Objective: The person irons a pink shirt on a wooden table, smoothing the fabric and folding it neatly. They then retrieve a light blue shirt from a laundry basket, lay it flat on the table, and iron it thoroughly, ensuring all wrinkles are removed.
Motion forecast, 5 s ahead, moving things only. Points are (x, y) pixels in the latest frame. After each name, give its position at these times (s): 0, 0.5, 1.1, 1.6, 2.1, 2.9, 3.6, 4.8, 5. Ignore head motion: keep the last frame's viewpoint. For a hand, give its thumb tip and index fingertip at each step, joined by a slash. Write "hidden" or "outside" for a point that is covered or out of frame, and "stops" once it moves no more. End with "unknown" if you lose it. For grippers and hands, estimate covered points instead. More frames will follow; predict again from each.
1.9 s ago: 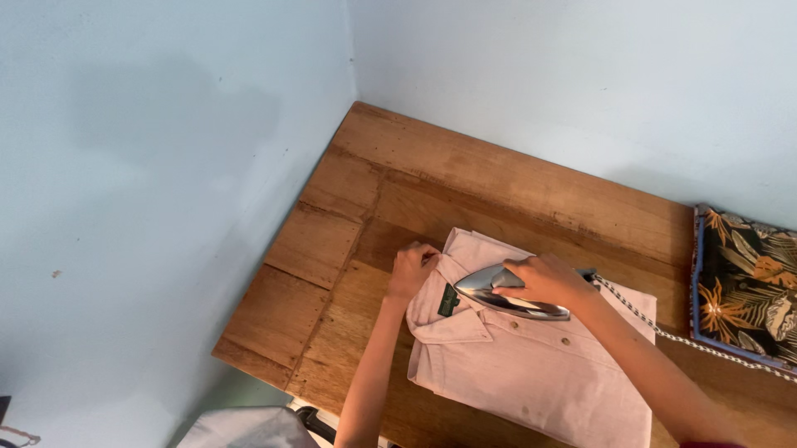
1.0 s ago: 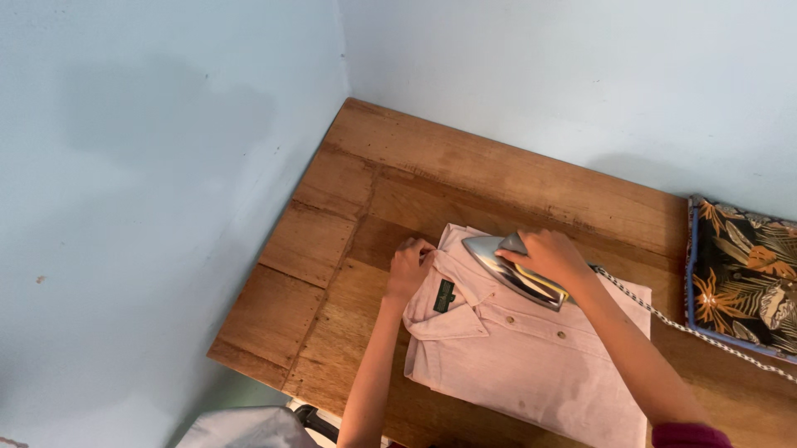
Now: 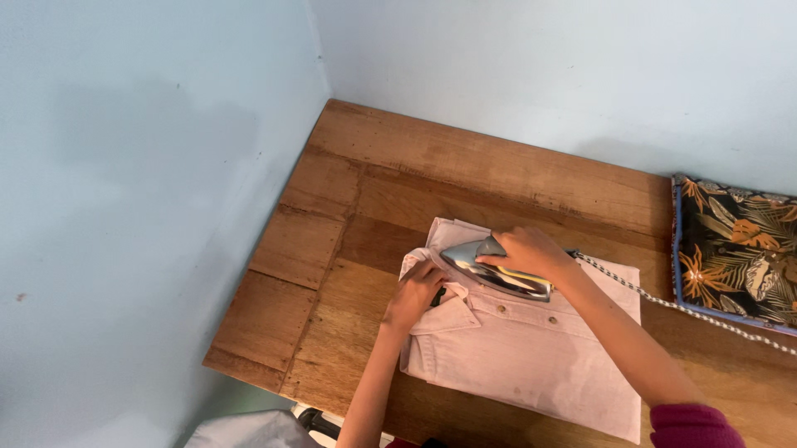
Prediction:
gray and chrome clothes iron: (501, 266) (507, 265) (542, 270) (566, 283) (584, 294) (577, 349) (493, 342) (530, 369) (526, 366)
left hand: (442, 285)/(445, 277) (446, 275)/(446, 265) (456, 262)/(444, 258) (466, 261)/(464, 238) (462, 259)/(461, 238) (418, 300)/(418, 280) (409, 322)/(409, 305) (402, 320)/(413, 302) (455, 338)/(450, 317)
right hand: (479, 260)/(503, 245) (485, 255)/(506, 235) (521, 257)/(549, 244) (545, 275)/(570, 260) (565, 285)/(591, 273) (564, 343)/(594, 321) (464, 334)/(489, 314) (504, 366)/(530, 340) (499, 362)/(530, 339)

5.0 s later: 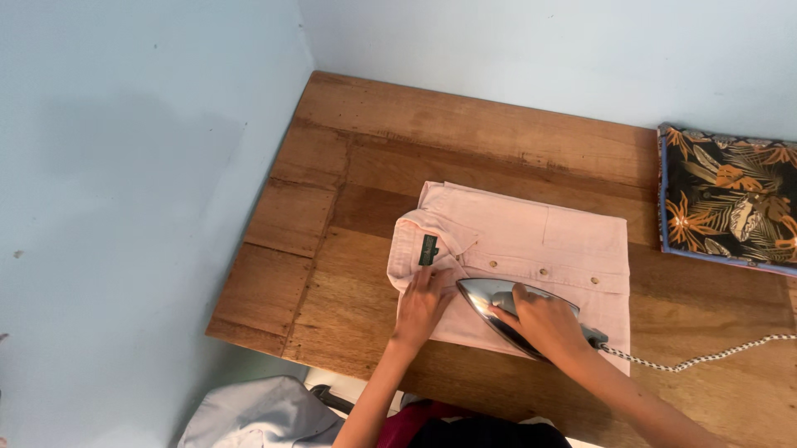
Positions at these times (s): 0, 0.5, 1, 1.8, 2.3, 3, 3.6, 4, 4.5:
gray and chrome clothes iron: (521, 315) (534, 317) (553, 324) (658, 358) (778, 344) (779, 352) stops
folded pink shirt: (513, 270) (511, 270) (512, 279) (512, 279) (512, 279) (512, 279) (499, 256) (488, 266) (487, 247)
left hand: (451, 294)/(444, 274) (437, 277)/(432, 274) (467, 282)/(468, 267) (478, 294)/(485, 265) (624, 343)/(640, 312) (552, 368)/(584, 334) (476, 304)/(509, 295) (404, 269)/(384, 245) (385, 238)/(367, 216)
right hand: (494, 313)/(524, 291) (509, 311)/(537, 292) (534, 320)/(561, 304) (648, 337)/(689, 347) outside (678, 301)/(693, 292) (524, 213)/(543, 200) (538, 289)/(545, 284) (563, 237)/(569, 235)

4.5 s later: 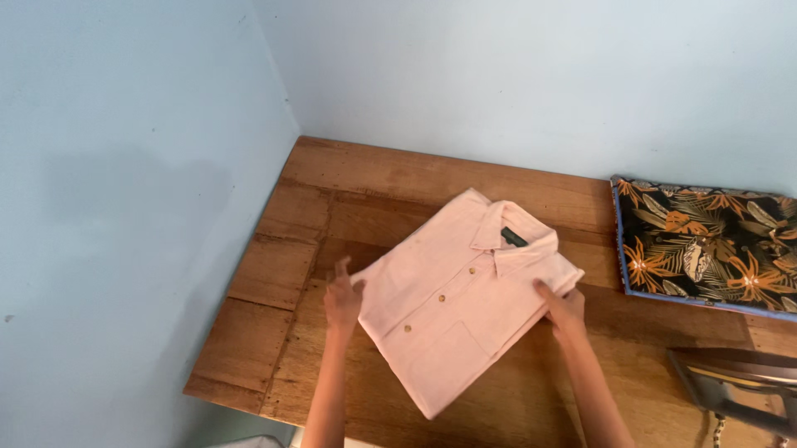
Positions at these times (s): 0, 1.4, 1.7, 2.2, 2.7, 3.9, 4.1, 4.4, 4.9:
folded pink shirt: (463, 296) (559, 249) (741, 226) (702, 271) (702, 279) (680, 241) stops
left hand: (366, 288)/(349, 268) (498, 275)/(473, 236) (645, 223)/(620, 185) (628, 247)/(606, 219) (611, 251)/(591, 211) (524, 335)/(510, 297) (465, 379)/(445, 344) outside outside
right hand: (537, 285)/(544, 283) (646, 206)/(661, 197) outside outside outside (731, 389)/(723, 328) (610, 373)/(590, 320) (424, 437)/(397, 405) outside

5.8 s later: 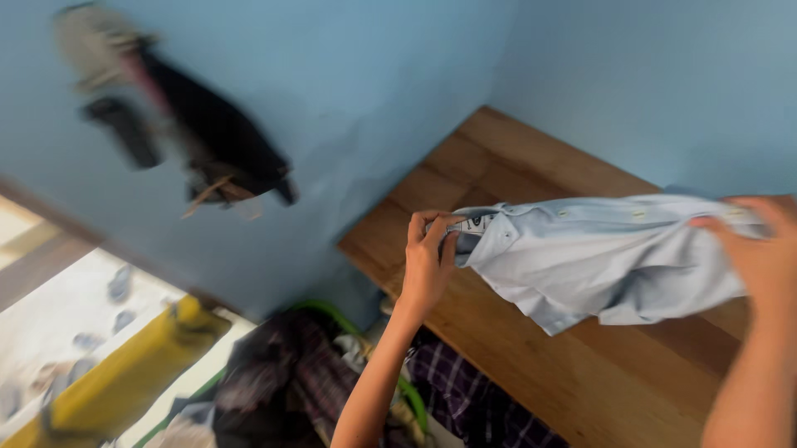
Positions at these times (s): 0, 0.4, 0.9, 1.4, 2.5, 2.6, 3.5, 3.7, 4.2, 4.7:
light blue shirt: (604, 255) (598, 258) (600, 229) (626, 204) (550, 297) (550, 299) (546, 288) (549, 292) (546, 287) (524, 298)
left hand: (451, 237)/(454, 218) (531, 325)/(537, 301) (509, 241)/(515, 226) (527, 190)/(534, 182) (488, 225)/(485, 207) (491, 213)/(486, 193) (546, 232)/(555, 211) (535, 225)/(545, 206) (523, 238)/(531, 216) (488, 253)/(500, 240)

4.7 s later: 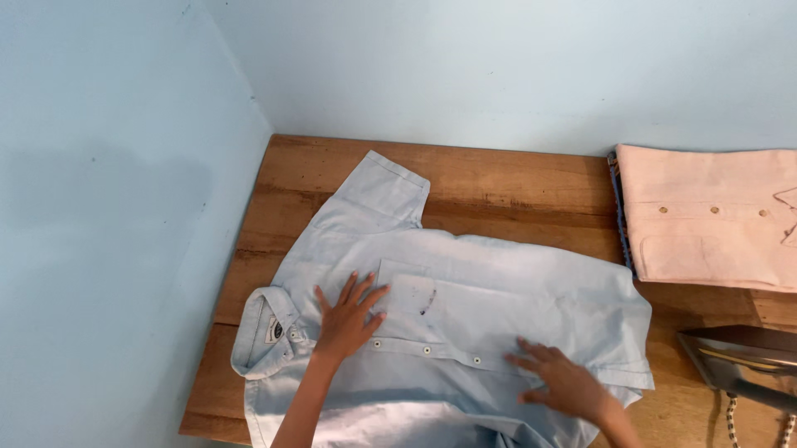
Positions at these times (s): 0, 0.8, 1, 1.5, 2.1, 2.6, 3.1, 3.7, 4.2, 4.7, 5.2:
light blue shirt: (442, 333) (448, 328) (446, 329) (449, 333) (449, 333) (430, 327) (429, 322) (435, 321) (444, 320) stops
left hand: (383, 310)/(387, 285) (423, 244)/(420, 230) (427, 229)/(414, 220) (413, 263)/(398, 233) (406, 278)/(393, 251) (561, 291)/(574, 273) (576, 261)/(589, 246) (593, 238)/(603, 227) (596, 233)/(609, 213) (564, 276)/(583, 258) (409, 270)/(404, 245)
right hand: (519, 392)/(504, 344) (525, 267)/(535, 247) (585, 256)/(604, 236) (499, 289)/(514, 255) (566, 288)/(581, 260) (599, 295)/(624, 286) (608, 325)/(637, 307) (642, 362)/(646, 357) (645, 381)/(684, 386) (578, 322)/(607, 291) (502, 283)/(513, 249)

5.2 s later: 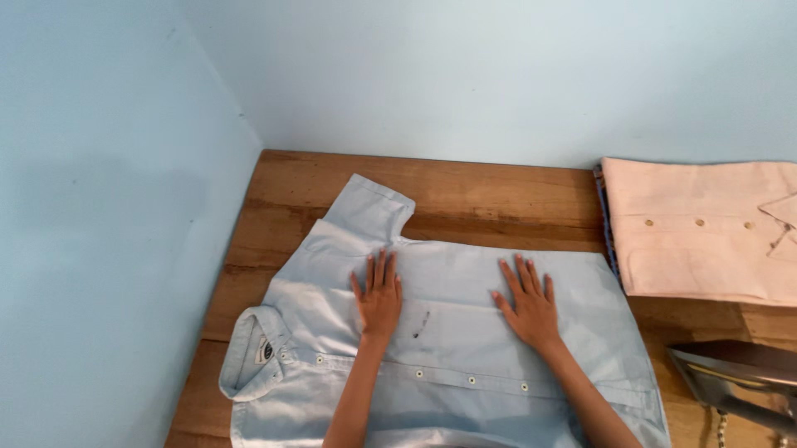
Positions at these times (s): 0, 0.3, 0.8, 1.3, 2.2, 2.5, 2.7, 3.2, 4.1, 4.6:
gray and chrome clothes iron: (740, 380) (740, 380) (740, 380) (740, 380) (740, 380) (740, 380) (740, 380) (740, 380) (696, 311) (531, 222)
left hand: (401, 279)/(397, 254) (395, 273)/(385, 244) (309, 286)/(281, 270) (323, 293)/(299, 274) (397, 269)/(393, 243) (397, 260)/(392, 235) (391, 272)/(382, 245) (392, 309)/(370, 280) (519, 323)/(517, 285) (370, 285)/(356, 261)
right hand: (495, 294)/(506, 261) (473, 273)/(489, 240) (366, 220)/(364, 196) (370, 295)/(366, 262) (503, 282)/(514, 251) (524, 287)/(536, 256) (558, 324)/(576, 295) (580, 373)/(614, 348) (733, 339)/(747, 347) (544, 232)/(575, 226)

